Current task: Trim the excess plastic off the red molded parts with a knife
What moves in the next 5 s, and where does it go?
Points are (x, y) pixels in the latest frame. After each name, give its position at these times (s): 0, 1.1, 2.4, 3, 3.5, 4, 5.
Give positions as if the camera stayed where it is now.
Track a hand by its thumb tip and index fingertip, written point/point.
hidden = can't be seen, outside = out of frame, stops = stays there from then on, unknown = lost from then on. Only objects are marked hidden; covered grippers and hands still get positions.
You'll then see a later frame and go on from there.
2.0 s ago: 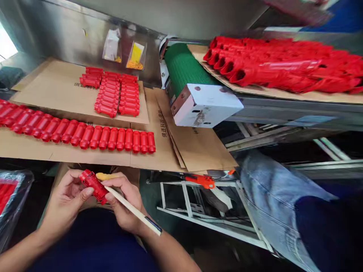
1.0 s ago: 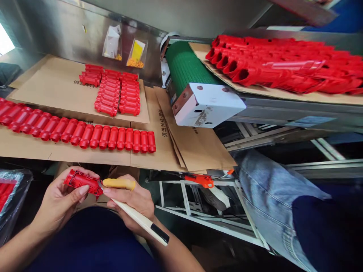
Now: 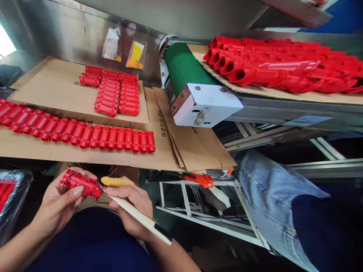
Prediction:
trimming knife with cream handle: (136, 215) (124, 183) (129, 212) (135, 218) (131, 216) (133, 216) (139, 186)
red molded plastic part: (82, 184) (87, 183) (95, 191) (94, 190) (93, 191) (90, 187) (97, 182)
left hand: (86, 184)/(85, 175) (94, 188)/(84, 173) (96, 188)/(92, 176) (96, 188)/(89, 176) (96, 189)/(90, 178) (93, 188)/(81, 178) (91, 187)/(87, 177)
right hand: (108, 202)/(105, 194) (114, 186)/(108, 187) (107, 199)/(99, 188) (108, 200)/(101, 191) (105, 199)/(100, 189) (105, 197)/(103, 187) (109, 186)/(110, 185)

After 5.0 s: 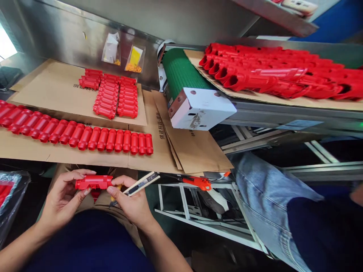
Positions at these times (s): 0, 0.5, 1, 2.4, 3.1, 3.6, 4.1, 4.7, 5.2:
trimming knife with cream handle: (136, 187) (139, 181) (164, 144) (138, 196) (133, 197) (132, 225) (123, 232) (124, 231) (134, 255)
red molded plastic part: (94, 183) (105, 189) (160, 144) (155, 145) stops
red molded plastic part: (88, 84) (88, 84) (88, 84) (98, 187) (92, 180) (89, 181) (90, 189) stops
left hand: (88, 188)/(84, 178) (95, 186)/(100, 176) unknown
right hand: (106, 187)/(108, 186) (121, 180)/(110, 185) (161, 148)/(161, 151) (114, 190)/(112, 195) (107, 190)/(106, 198) (106, 211)/(100, 201) (95, 221)/(86, 213) (96, 220)/(89, 216) (95, 246)/(88, 240)

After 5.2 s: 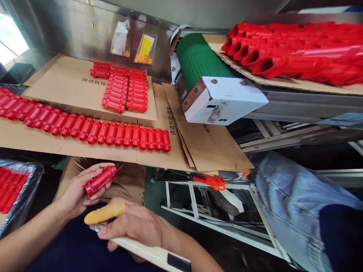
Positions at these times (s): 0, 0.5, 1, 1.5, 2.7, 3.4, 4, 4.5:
trimming knife with cream handle: (145, 252) (141, 225) (141, 225) (144, 228) (146, 192) (137, 219) (132, 219) (134, 218)
red molded plastic part: (100, 181) (94, 175) (94, 175) (95, 176) (98, 177) (100, 180) stops
left hand: (104, 170)/(112, 166) (93, 175)/(86, 166) (93, 175)/(87, 169) (94, 175)/(89, 169) (100, 183)/(94, 170) (100, 180)/(95, 176) (102, 181)/(98, 179) (103, 181)/(98, 179)
right hand: (106, 239)/(98, 232) (116, 199)/(112, 190) (117, 198)/(112, 189) (118, 201)/(114, 193) (125, 191)/(122, 186) (114, 195)/(109, 187) (113, 192)/(107, 185) (111, 194)/(107, 186)

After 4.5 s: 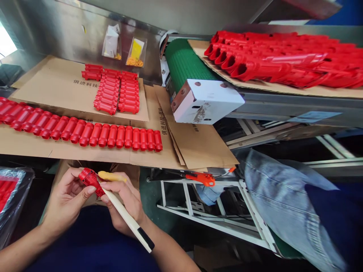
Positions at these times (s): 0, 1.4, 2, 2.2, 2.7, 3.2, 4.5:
trimming knife with cream handle: (126, 217) (133, 217) (136, 214) (129, 227) (131, 220) (130, 223) (138, 216)
red molded plastic part: (92, 181) (82, 181) (82, 183) (84, 179) (83, 186) stops
left hand: (95, 183)/(90, 181) (90, 181)/(86, 173) (90, 183)/(84, 174) (91, 179)/(88, 177) (95, 187)/(83, 180) (93, 189)/(83, 182) (94, 185)/(87, 177)
right hand: (103, 195)/(99, 187) (105, 197)/(101, 189) (107, 196)/(104, 189) (106, 199)/(98, 195) (110, 194)/(107, 182) (107, 196)/(103, 187) (110, 200)/(104, 190)

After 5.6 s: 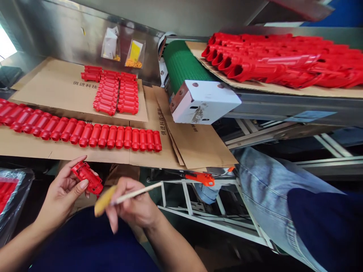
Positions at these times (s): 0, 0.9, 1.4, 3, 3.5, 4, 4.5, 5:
trimming knife with cream handle: (136, 193) (130, 236) (135, 210) (203, 182) (172, 196) (146, 207) (130, 235) (130, 243)
red molded plastic part: (88, 178) (90, 179) (98, 188) (165, 143) stops
red molded plastic part: (91, 77) (91, 77) (91, 77) hidden hidden (113, 213) (100, 206) (87, 195)
left hand: (90, 178)/(86, 157) (90, 176)/(94, 161) (99, 184)/(96, 172) unknown
right hand: (123, 211)/(114, 207) (100, 209)/(93, 206) (110, 193)/(105, 182) (189, 164)/(166, 171) unknown

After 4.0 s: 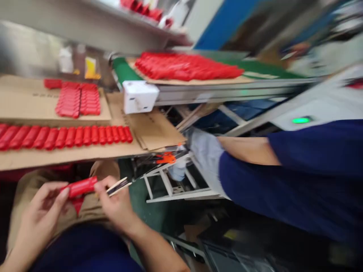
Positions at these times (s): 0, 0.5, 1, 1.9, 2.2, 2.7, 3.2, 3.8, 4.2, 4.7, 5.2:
trimming knife with cream handle: (116, 187) (104, 213) (101, 212) (95, 211) (95, 208) (103, 209) (99, 202) (100, 206) (114, 192) (110, 184) (107, 197)
red molded plastic part: (80, 187) (69, 189) (58, 189) (57, 185) (57, 185) (59, 184) (67, 180) (70, 181) (72, 183) (64, 180) (62, 180)
right hand: (92, 188)/(94, 198) (81, 200)/(79, 199) (79, 209)/(70, 203) (69, 212)/(61, 213) (70, 210)/(62, 209) (73, 211)/(67, 209) (82, 192)/(75, 184) (86, 192)/(77, 185) (93, 183)/(87, 179) (86, 184)/(86, 188) (87, 190)/(79, 182)

